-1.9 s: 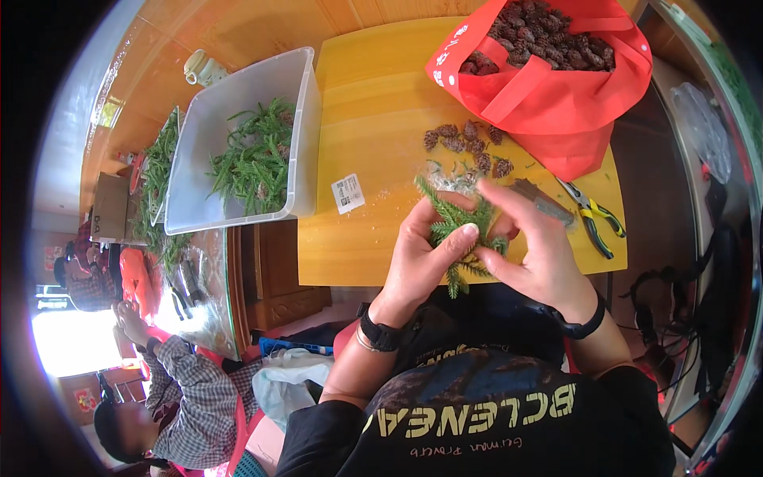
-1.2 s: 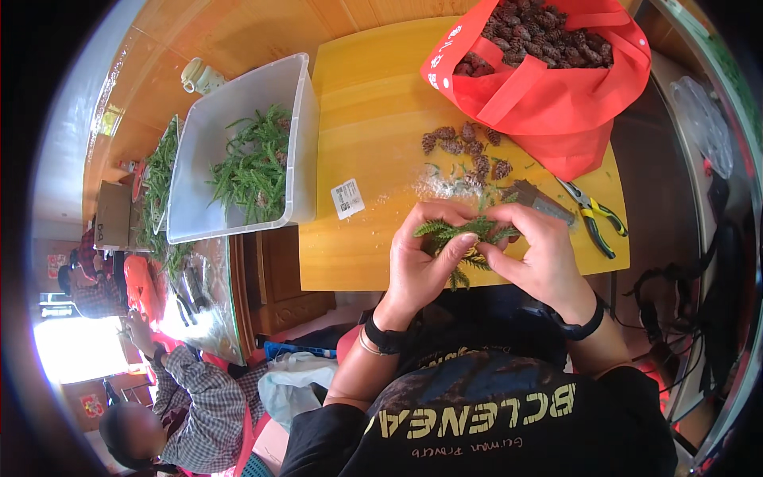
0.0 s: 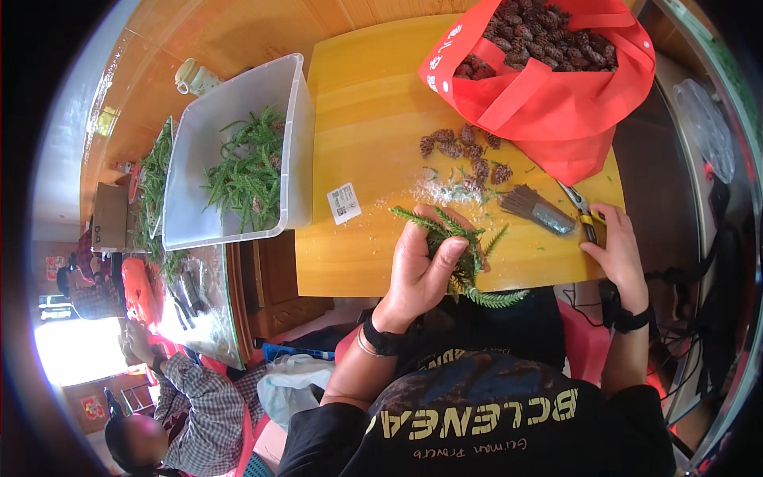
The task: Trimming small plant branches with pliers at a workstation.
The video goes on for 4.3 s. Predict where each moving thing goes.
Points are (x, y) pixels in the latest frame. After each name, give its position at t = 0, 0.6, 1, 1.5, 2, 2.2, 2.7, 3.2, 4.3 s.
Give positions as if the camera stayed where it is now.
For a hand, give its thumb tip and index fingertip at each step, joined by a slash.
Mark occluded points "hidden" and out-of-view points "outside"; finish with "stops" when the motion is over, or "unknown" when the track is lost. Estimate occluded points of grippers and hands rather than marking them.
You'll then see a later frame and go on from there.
green artificial pine sprig: (465, 250) (439, 248) (459, 250) (461, 256) (458, 266) (457, 272) (448, 265) (431, 250) (415, 235)
yellow and black pliers: (585, 215) (590, 219) (584, 234) (505, 239) (493, 252) (490, 255) (484, 247) (508, 207) (556, 198)
left hand: (460, 239)/(453, 230) (423, 216)/(442, 211) (450, 220)/(471, 214) (456, 245)/(458, 220) (459, 257)/(448, 232) (456, 268)/(439, 244) (449, 252)/(437, 236) (426, 232)/(429, 225) (411, 222)/(410, 205)
right hand: (589, 243)/(600, 212) (597, 241)/(609, 244) (585, 279)/(591, 251) (514, 281)/(523, 253) (499, 287)/(519, 266) (505, 283)/(518, 265) (501, 275)/(513, 258) (506, 247)/(519, 235) (565, 222)/(571, 209)

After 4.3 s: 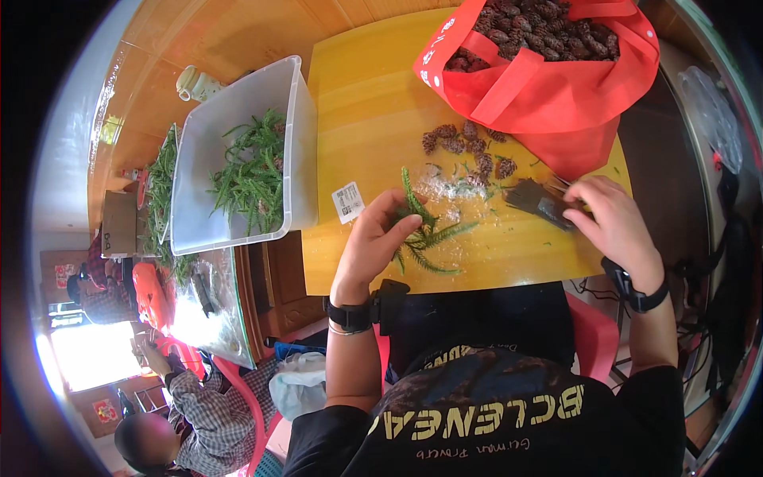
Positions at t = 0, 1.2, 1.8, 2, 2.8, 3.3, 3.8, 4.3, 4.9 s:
green artificial pine sprig: (422, 231) (397, 237) (414, 226) (414, 224) (366, 242) stops
yellow and black pliers: (565, 191) (597, 202) stops
small brown pine cone: hidden hidden hidden hidden hidden (431, 203) (432, 216) (448, 218) (453, 229)
thin brown wire piece: hidden hidden hidden hidden hidden hidden (483, 154) (476, 213) (473, 227)
left hand: (417, 219)/(417, 202) (394, 213)/(422, 196) (420, 203)/(424, 192) (418, 216)/(409, 203) (473, 186)/(481, 169) (427, 206)/(423, 183) (427, 224)/(421, 201) (454, 241)/(439, 197) (470, 254)/(437, 211)
right hand: (574, 216)/(580, 202) (521, 184)/(525, 182) (524, 184)/(527, 181) (523, 185)/(523, 182) (519, 160)/(519, 156) (523, 179)/(529, 172) (497, 149)/(498, 141) (496, 212)/(493, 197) (490, 228)/(481, 221)

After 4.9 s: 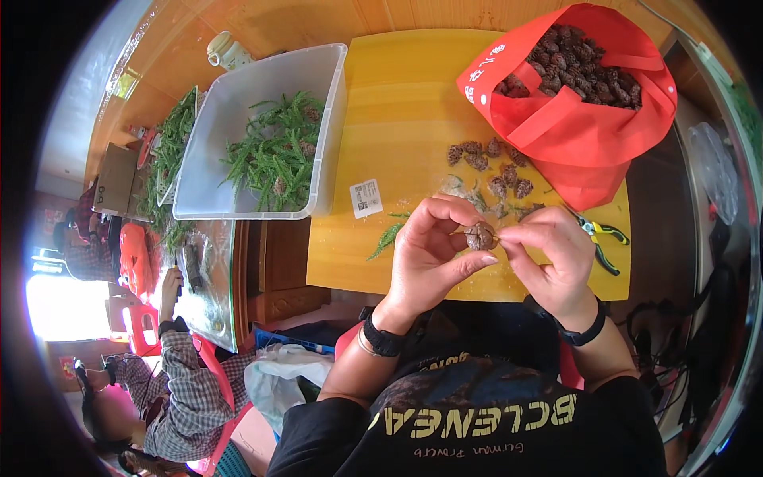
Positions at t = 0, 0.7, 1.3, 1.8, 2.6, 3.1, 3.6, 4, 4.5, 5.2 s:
small brown pine cone: (480, 236) (485, 237) (484, 255) (481, 256) (492, 279) (503, 260) (480, 259) (487, 258) (484, 262) (489, 270)
thin brown wire piece: (497, 237) (501, 234) (499, 252) (492, 255) hidden hidden (499, 255) (499, 250) (496, 250) (511, 253)
left hand: (492, 261)/(469, 218) (464, 243)/(473, 222) (466, 245)/(481, 238) (468, 251)/(478, 244) (501, 269)/(501, 270) (494, 268)/(500, 257) (470, 258)/(481, 243) (475, 261)/(485, 251) (473, 260)/(482, 251) (478, 272)/(488, 259)
right hand: (510, 241)/(507, 232) (506, 241)/(515, 230) (513, 253)/(519, 246) (508, 261)/(515, 254) (524, 281)/(489, 252) (528, 264)/(522, 243) (508, 267)/(514, 240) (507, 256)/(517, 246) (498, 275)/(511, 258) (497, 281)/(499, 255)

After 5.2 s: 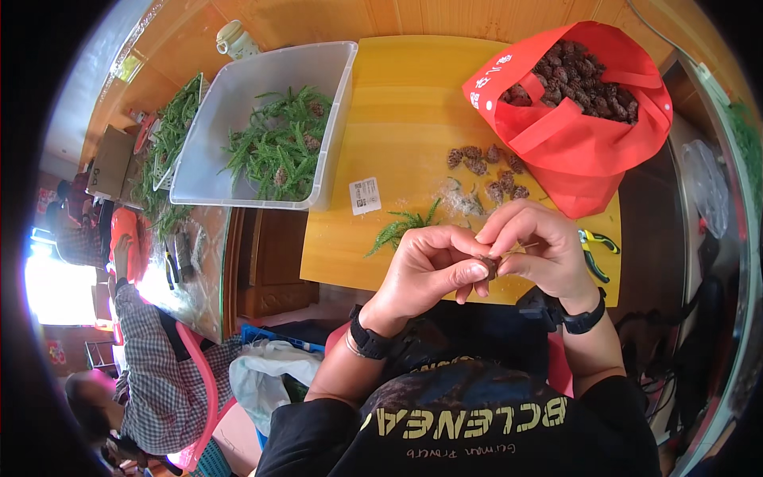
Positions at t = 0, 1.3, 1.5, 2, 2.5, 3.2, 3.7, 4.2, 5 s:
yellow and black pliers: (589, 242) (589, 242) (589, 242) (585, 242) (624, 265) (553, 261) stops
small brown pine cone: (488, 266) (502, 254) (494, 249) (490, 238) (494, 233) (487, 244) (484, 234) (494, 227) (493, 228)
thin brown wire piece: (510, 250) hidden hidden (518, 227) (512, 222) (501, 231) (504, 231) stops
left hand: (478, 267)/(487, 256) (503, 262)/(498, 240) (497, 257)/(497, 240) (480, 233)/(491, 220) (487, 236)/(493, 215) (482, 251)/(485, 230) (490, 239)/(484, 213) (479, 234)/(482, 222) (491, 237)/(483, 215)
right hand: (496, 277)/(498, 252) (512, 254)/(518, 246) (548, 246)/(547, 221) (596, 269)/(604, 256) (614, 292)/(616, 286) (548, 301)/(562, 282) (544, 290)/(567, 275) stops

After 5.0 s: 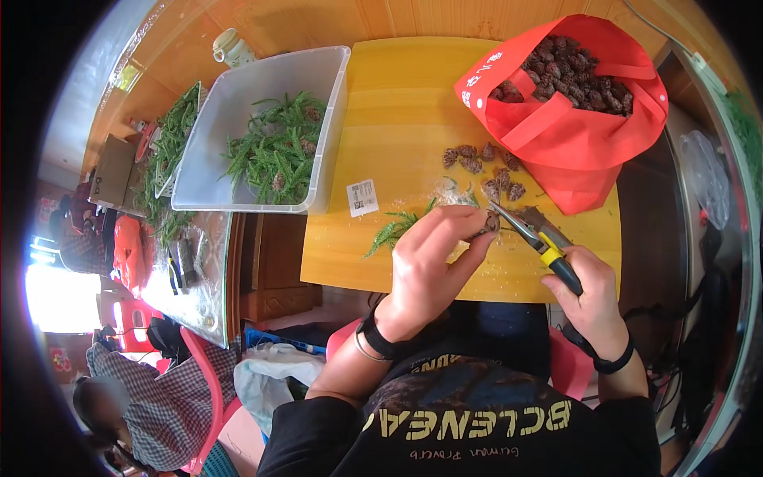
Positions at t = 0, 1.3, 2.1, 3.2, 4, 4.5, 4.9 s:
green artificial pine sprig: (395, 229) (395, 229) (395, 229) (445, 224) (494, 223) (498, 267) (503, 292)
yellow and black pliers: (547, 252) (541, 243) (586, 239) stops
small brown pine cone: (485, 224) (478, 229) (467, 221) (504, 255) (495, 281) (532, 308) (549, 302)
thin brown wire piece: (501, 227) hidden hidden hidden hidden hidden (549, 264)
left hand: (483, 234)/(475, 212) (509, 226)/(507, 218) (469, 221)/(484, 210) (435, 233)/(426, 195) (477, 271)/(479, 238) (471, 276)/(475, 205) (487, 286)/(522, 244)
right hand: (540, 282)/(566, 273) (541, 289)/(543, 263) (594, 264)/(604, 254) (514, 246)/(506, 241) (499, 280)/(498, 271) (529, 283)/(527, 293) (552, 274)/(541, 295)

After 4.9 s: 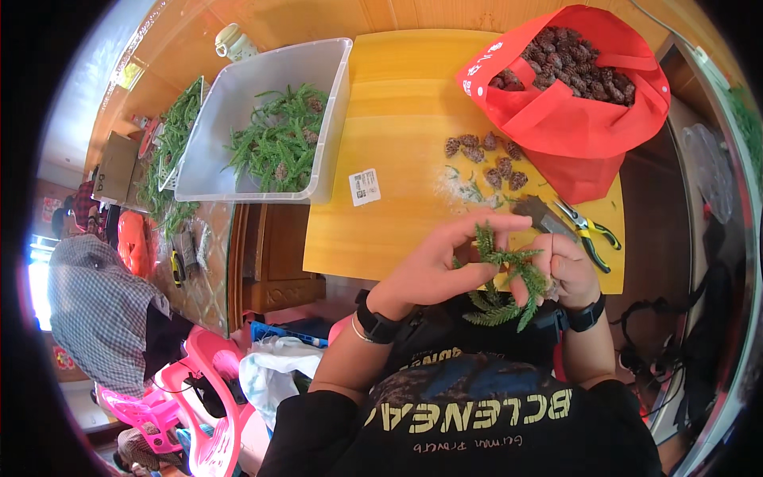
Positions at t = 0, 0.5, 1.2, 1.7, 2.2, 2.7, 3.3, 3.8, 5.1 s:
green artificial pine sprig: (505, 274) (504, 270) (501, 257) (501, 242) (501, 224) (508, 231) (498, 218) (498, 220) (489, 225)
small brown pine cone: (552, 287) (542, 278) (543, 269) (547, 246) (527, 265) (519, 260) (502, 259) (515, 244) (507, 233)
thin brown wire piece: (552, 248) (545, 243) (545, 235) hidden hidden hidden hidden hidden (490, 206)
left hand: (489, 271)/(524, 227) (497, 263)/(509, 239) (492, 256)/(486, 239) (483, 256)/(490, 255) (477, 241)/(486, 236) (490, 249)/(497, 241) (479, 229)/(481, 224) (479, 228)/(484, 224) (487, 238)/(477, 224)
right hand: (555, 258)/(544, 280) (544, 250)/(526, 266) (542, 248)/(524, 260) (556, 222)/(550, 237) (524, 279)/(523, 258) (504, 270)/(546, 222) (498, 268)/(518, 230) (502, 254)/(517, 204) (496, 248)/(510, 208)

